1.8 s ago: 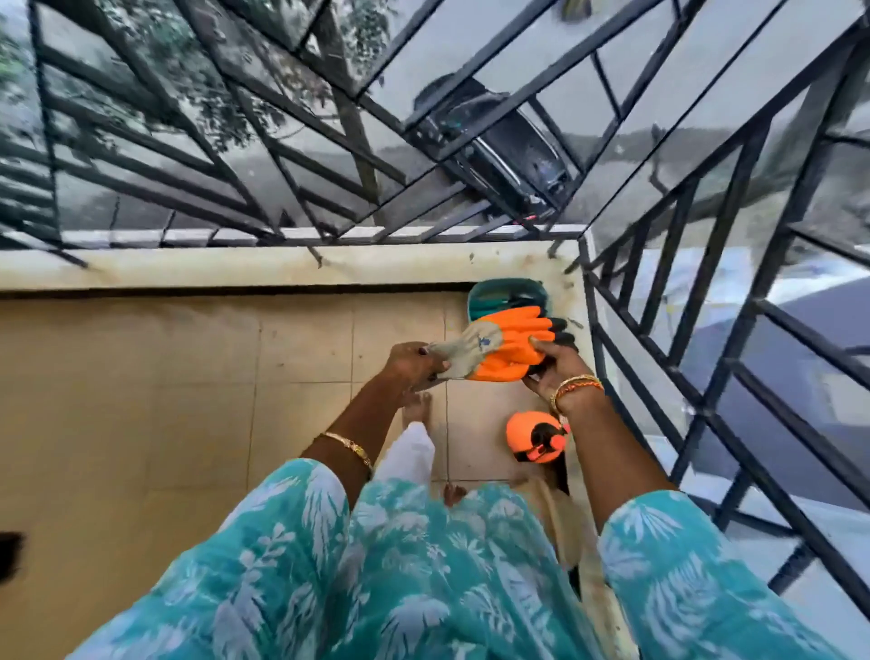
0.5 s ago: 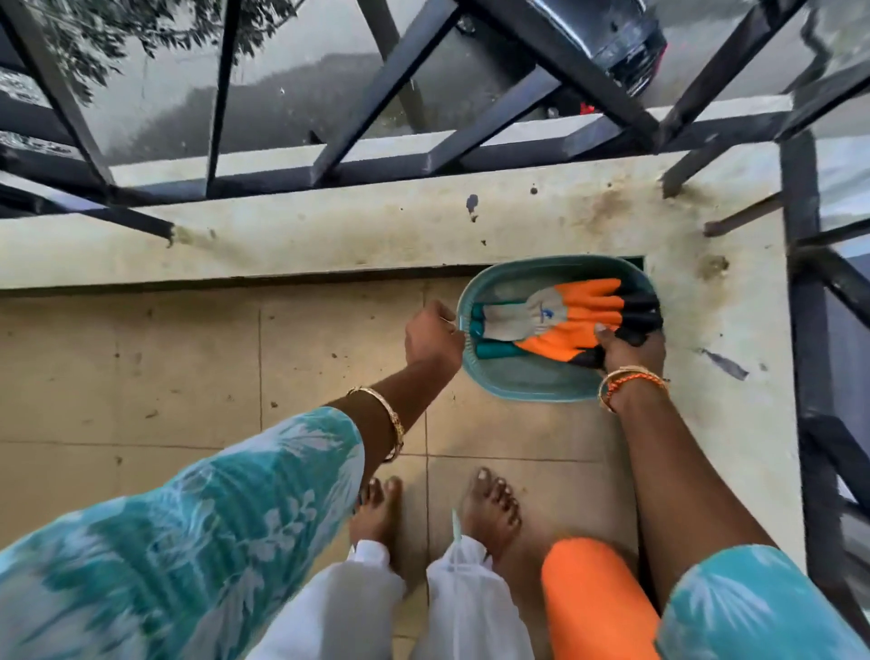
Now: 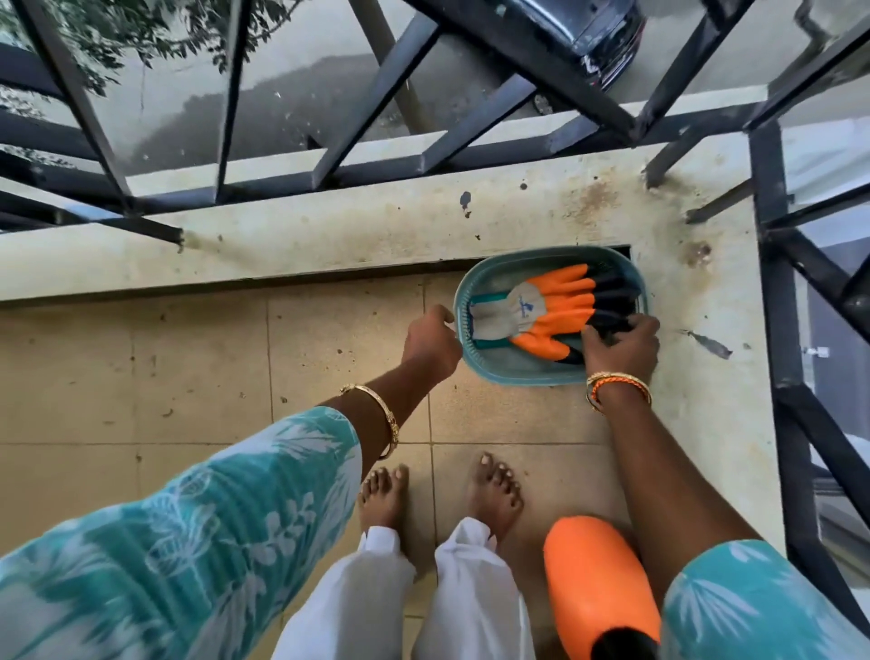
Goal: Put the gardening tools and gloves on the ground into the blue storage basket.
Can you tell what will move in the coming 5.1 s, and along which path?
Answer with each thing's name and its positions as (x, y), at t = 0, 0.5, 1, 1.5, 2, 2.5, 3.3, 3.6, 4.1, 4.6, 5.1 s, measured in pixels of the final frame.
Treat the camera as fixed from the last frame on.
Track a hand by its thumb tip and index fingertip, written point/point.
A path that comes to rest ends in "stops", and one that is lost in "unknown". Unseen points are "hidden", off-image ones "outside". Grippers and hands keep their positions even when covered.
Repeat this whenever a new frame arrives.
left hand: (458, 342)/(451, 319) (363, 481)/(362, 363) unknown
right hand: (589, 330)/(628, 322) (576, 412)/(627, 346) unknown

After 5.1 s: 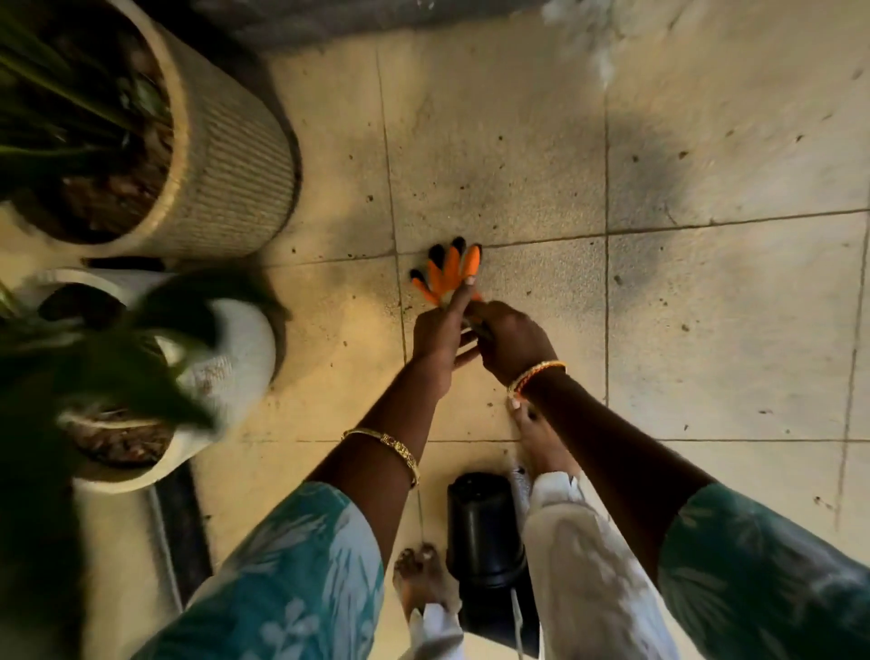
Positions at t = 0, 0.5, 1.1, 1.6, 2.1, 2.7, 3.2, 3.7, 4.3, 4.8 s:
orange and grey gardening glove: (450, 279) (528, 408) hidden hidden hidden hidden outside outside outside outside
left hand: (475, 285)/(477, 308) (523, 510)/(490, 432) unknown
right hand: (485, 333)/(463, 302) (666, 525)/(622, 550) unknown

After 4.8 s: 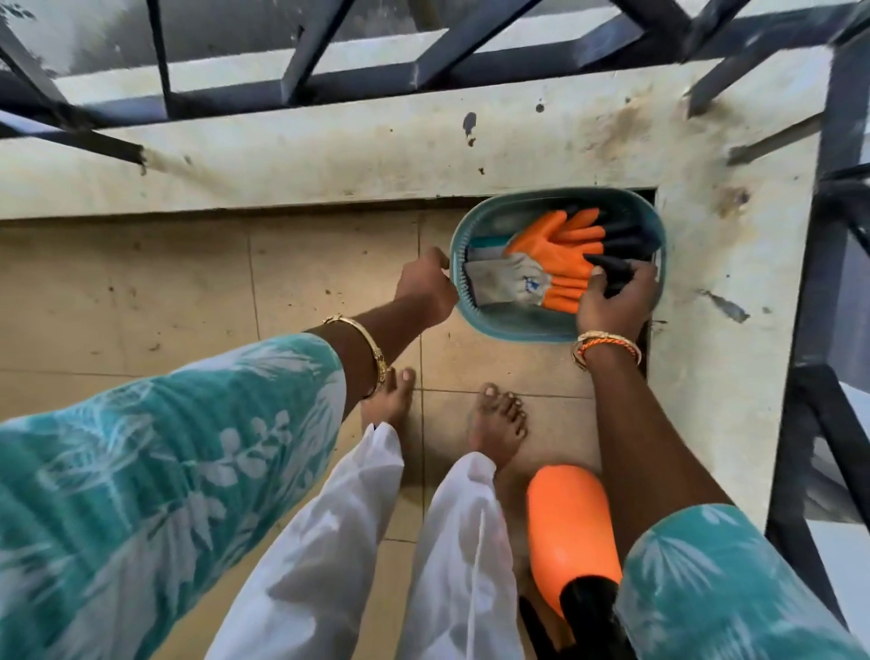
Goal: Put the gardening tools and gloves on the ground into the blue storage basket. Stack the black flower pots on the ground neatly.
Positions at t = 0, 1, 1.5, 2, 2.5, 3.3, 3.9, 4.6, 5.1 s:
orange and grey gardening glove: (549, 268) (588, 259) stops

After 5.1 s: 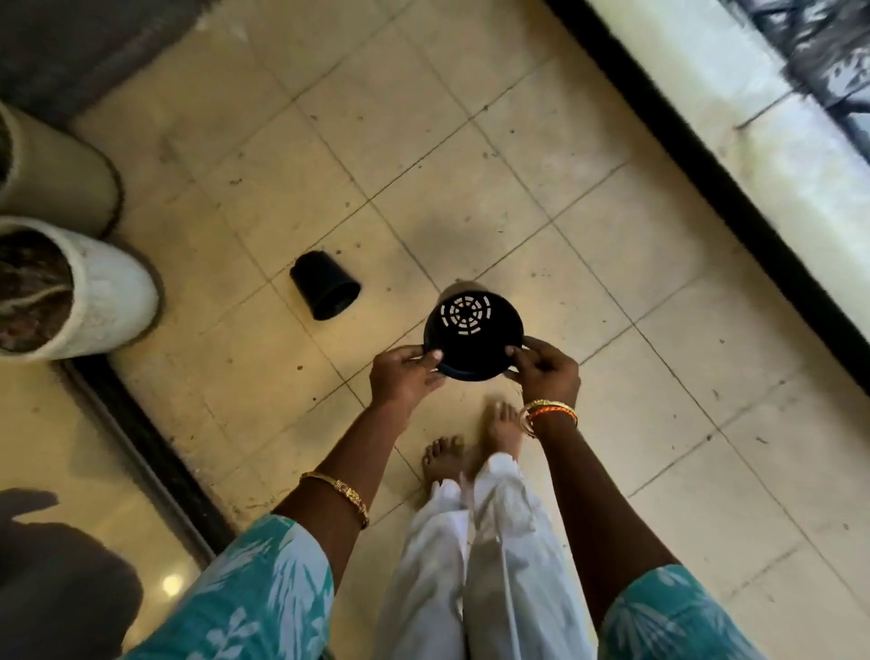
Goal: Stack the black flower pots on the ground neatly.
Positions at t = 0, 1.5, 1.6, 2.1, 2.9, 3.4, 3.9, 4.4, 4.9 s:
black plastic flower pot: (473, 333) outside outside outside outside outside outside outside hidden
left hand: (446, 360)/(439, 358) outside outside outside outside outside unknown
right hand: (515, 358)/(521, 347) outside outside outside outside outside unknown

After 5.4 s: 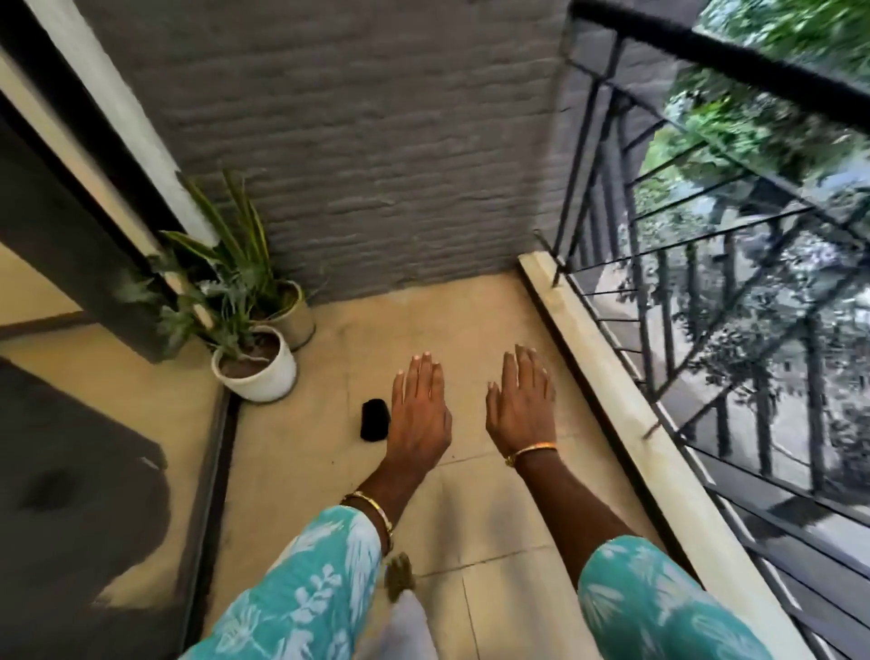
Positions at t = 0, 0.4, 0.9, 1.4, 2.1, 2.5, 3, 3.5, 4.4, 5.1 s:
black plastic flower pot: (375, 419) (375, 419) (375, 419) (375, 419) (373, 417) (387, 399) (426, 452) (485, 657) outside outside
left hand: (439, 415)/(431, 373) (351, 365)/(347, 336) (343, 357)/(336, 337) (362, 425)/(351, 417) (353, 418)/(353, 418) (366, 392)/(367, 390) (406, 436)/(408, 435) (478, 622)/(483, 612) outside outside
right hand: (489, 385)/(502, 363) (416, 356)/(425, 337) (395, 367)/(397, 346) (395, 417)/(396, 403) (391, 409)/(391, 410) (395, 401)/(403, 396) (423, 474)/(422, 477) outside outside outside

